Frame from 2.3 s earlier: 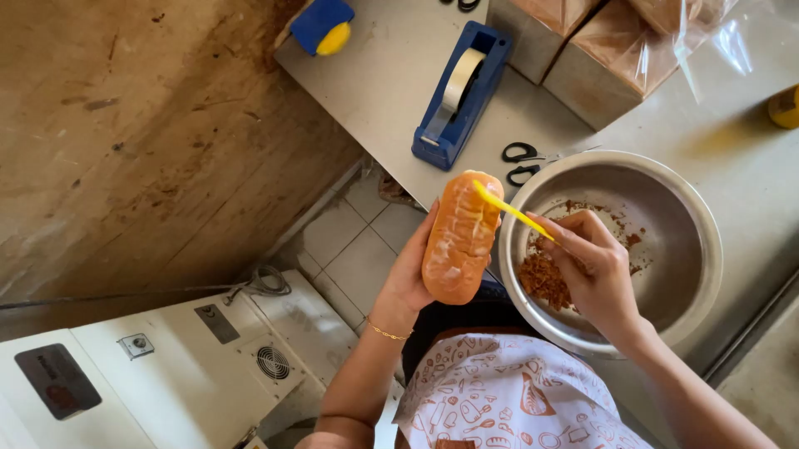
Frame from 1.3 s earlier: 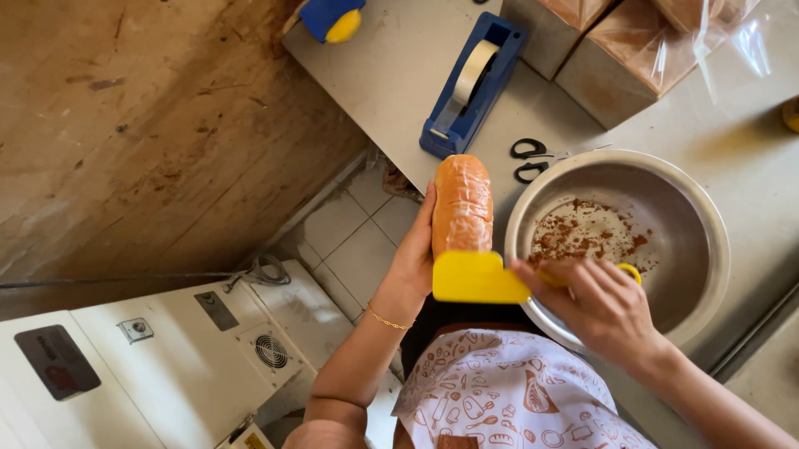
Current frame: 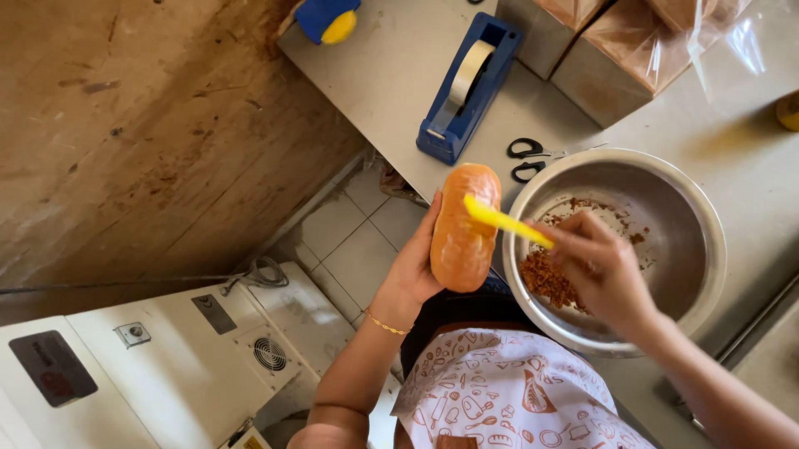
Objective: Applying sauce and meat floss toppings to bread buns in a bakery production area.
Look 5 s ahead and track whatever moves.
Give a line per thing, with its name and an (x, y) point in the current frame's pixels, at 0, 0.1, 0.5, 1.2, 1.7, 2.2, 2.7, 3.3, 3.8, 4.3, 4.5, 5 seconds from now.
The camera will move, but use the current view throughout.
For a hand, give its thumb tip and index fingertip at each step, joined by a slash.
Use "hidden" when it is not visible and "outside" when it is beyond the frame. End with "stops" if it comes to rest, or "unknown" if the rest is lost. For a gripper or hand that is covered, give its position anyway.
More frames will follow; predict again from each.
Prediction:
oblong bread bun: (466, 227) (463, 223) (460, 228) (469, 229) (471, 249) (466, 255) (454, 250) (369, 230) (424, 223) (484, 217) (486, 217) (491, 215)
yellow plastic spatula: (531, 233) (524, 262) (562, 266) (548, 268) (563, 242) (606, 235) (563, 237) (479, 198) (483, 167) stops
left hand: (440, 193)/(477, 200) (436, 191)/(475, 201) (438, 200)/(471, 206) (447, 199)/(480, 206) (454, 214)/(487, 222) (446, 220)/(478, 230) (438, 220)/(464, 224) (337, 214)/(378, 199) (403, 199)/(440, 197) (450, 195)/(492, 196) (453, 189)/(493, 192) (460, 189)/(489, 191)
right hand: (554, 256)/(532, 239) (545, 273)/(519, 252) (572, 262)/(559, 247) (546, 258)/(530, 258) (563, 232)/(581, 228) (623, 232)/(604, 229) (582, 243)/(556, 228) (467, 211)/(468, 192) (531, 229)/(528, 183) (567, 276)/(546, 258) (608, 288)/(601, 251) (539, 288)/(542, 264)

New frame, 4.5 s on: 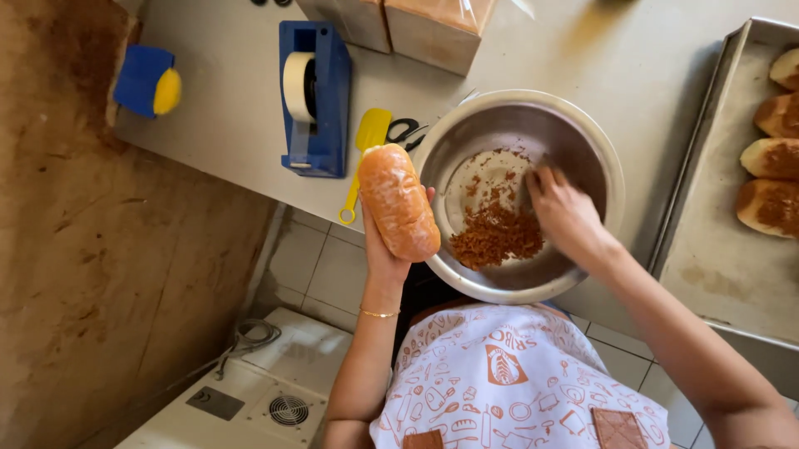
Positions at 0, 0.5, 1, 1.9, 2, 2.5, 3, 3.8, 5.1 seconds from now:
oblong bread bun: (398, 202) (400, 200) (476, 212) (492, 225) (489, 222) (481, 216) (485, 221) (481, 212) (480, 222)
left hand: (350, 193)/(394, 174) (355, 192)/(388, 175) (440, 193)/(462, 182) (461, 203)/(476, 191) (459, 201)/(476, 189) (449, 196)/(462, 182) (450, 204)/(465, 189) (444, 199)/(458, 184) (443, 196)/(471, 190)
right hand: (548, 209)/(528, 176) (488, 238)/(480, 214) (508, 210)/(499, 183) (517, 195)/(505, 181) (517, 201)/(502, 183) (502, 223)/(499, 216) (510, 197)/(496, 189) (505, 219)/(486, 213) (479, 220)/(501, 147)

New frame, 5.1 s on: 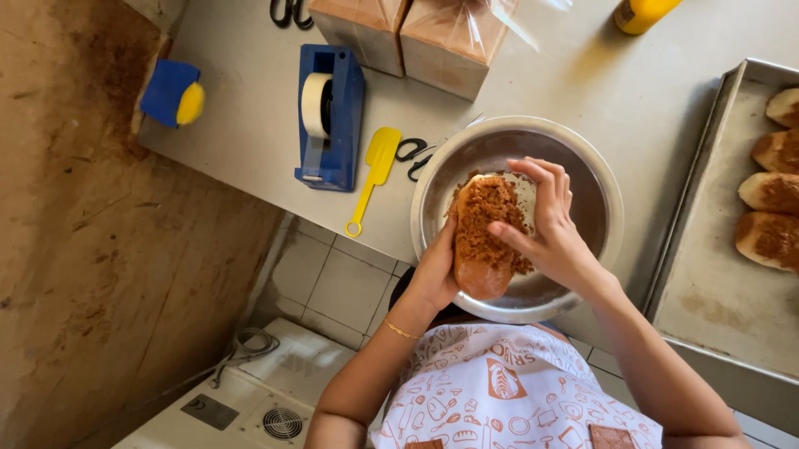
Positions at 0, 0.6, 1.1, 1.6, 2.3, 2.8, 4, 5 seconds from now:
oblong bread bun: (486, 237) (469, 219) (477, 214) (484, 211) (480, 207) (493, 214) (490, 228) (474, 207)
left hand: (450, 210)/(478, 206) (435, 196)/(455, 189) (444, 197)/(467, 193) (447, 191)/(475, 189) (444, 187)/(469, 186) (453, 194)/(474, 191) (456, 204)/(468, 197) (435, 186)/(469, 187)
right hand: (485, 232)/(509, 165) (516, 226)/(510, 202) (523, 237)/(522, 221) (507, 242)/(495, 228) (497, 247)/(492, 243) (479, 242)/(507, 199) (511, 201)/(504, 195) (493, 252)/(498, 236)

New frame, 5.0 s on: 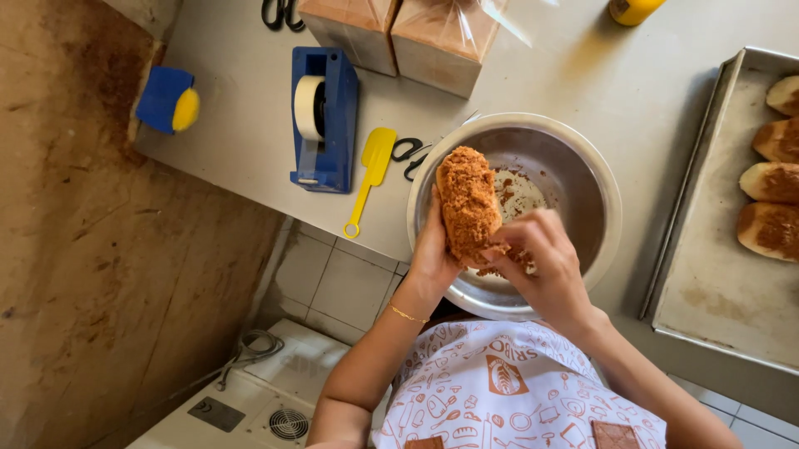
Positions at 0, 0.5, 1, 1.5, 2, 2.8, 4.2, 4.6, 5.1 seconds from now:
oblong bread bun: (469, 207) (472, 221) (470, 222) (468, 221) (477, 227) (472, 228) (486, 240) (488, 239) (487, 229)
left hand: (429, 188)/(464, 187) (437, 197)/(464, 197) (432, 205)/(460, 199) (430, 199)/(462, 198) (440, 204)/(460, 195) (436, 207)/(466, 206) (456, 214)/(459, 203) (461, 212)/(462, 200) (463, 201)/(464, 189)
right hand: (488, 253)/(492, 237) (483, 238)/(513, 207) (497, 248)/(486, 244) (490, 250)/(515, 218) (471, 236)/(513, 192) (507, 235)/(501, 231) (507, 213)/(490, 199) (504, 214)/(493, 208) (495, 228)/(481, 228)

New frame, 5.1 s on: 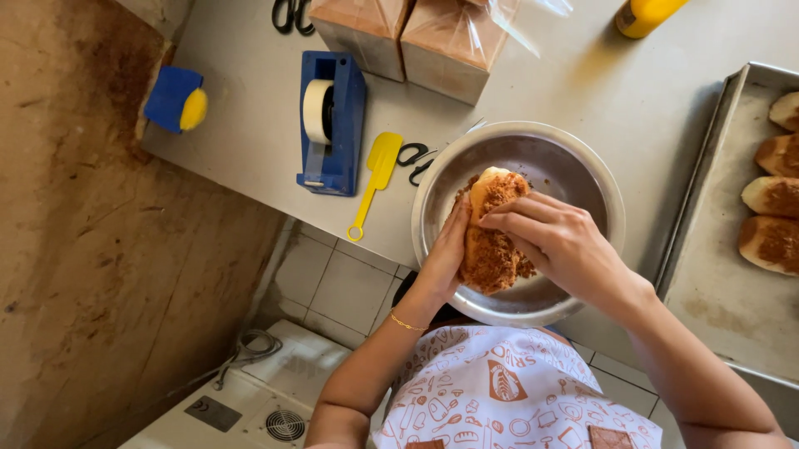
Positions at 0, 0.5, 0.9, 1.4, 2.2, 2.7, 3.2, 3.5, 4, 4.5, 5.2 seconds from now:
oblong bread bun: (494, 231) (496, 232) (493, 228) (492, 221) (497, 228) (503, 237) (506, 243) (504, 240) (500, 217) (502, 194) (528, 196)
left hand: (471, 202)/(471, 190) (472, 205)/(475, 194) (463, 200)/(478, 189) (463, 190)/(484, 190) (468, 195)/(484, 190) (487, 207)/(489, 194) (489, 211)/(494, 200) (479, 204)/(498, 205) (464, 181)/(505, 199) (472, 162)/(508, 174) (480, 182)/(476, 168)
right hand: (505, 229)/(490, 229) (506, 211)/(499, 200) (524, 222)/(516, 213) (511, 237)/(514, 221) (493, 234)/(536, 179) (506, 203)/(548, 149) (514, 187)/(537, 138) (502, 195)/(532, 132) (482, 242)/(514, 168) (524, 230)/(570, 159) (513, 259)/(602, 211)

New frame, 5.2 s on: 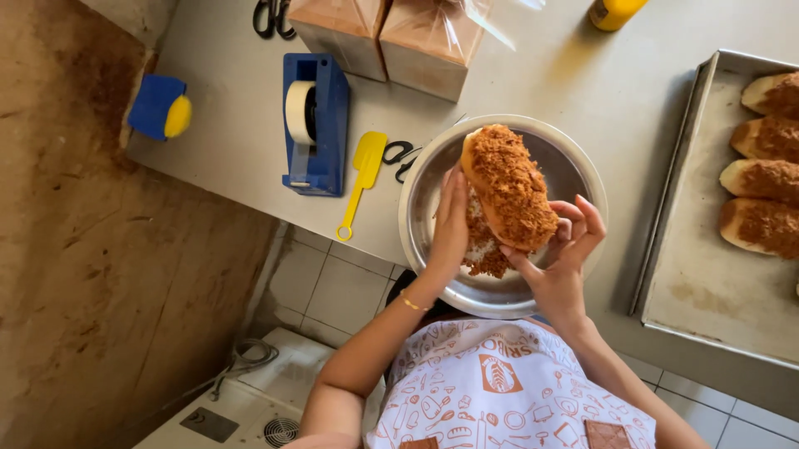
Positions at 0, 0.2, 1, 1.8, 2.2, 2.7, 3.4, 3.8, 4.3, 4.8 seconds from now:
oblong bread bun: (508, 187) (507, 191) (494, 203) (469, 213) (474, 220) (479, 226) (478, 200) (499, 193) (575, 233) (672, 270)
left hand: (460, 175)/(457, 162) (474, 189)/(464, 158) (453, 191)/(451, 175) (411, 197)/(433, 166) (414, 202)/(444, 168) (416, 202)/(450, 170) (405, 194)/(436, 169) (451, 207)/(447, 163) (509, 247)/(514, 198) (600, 283)/(612, 244)
right hand: (497, 251)/(581, 200) (498, 252)/(581, 202) (503, 257)/(577, 207) (500, 268)/(509, 204) (485, 252)/(482, 191) (484, 240)/(496, 170) (489, 258)/(566, 209) (508, 249)/(589, 201) (592, 282)/(683, 234) (694, 312)/(777, 274)

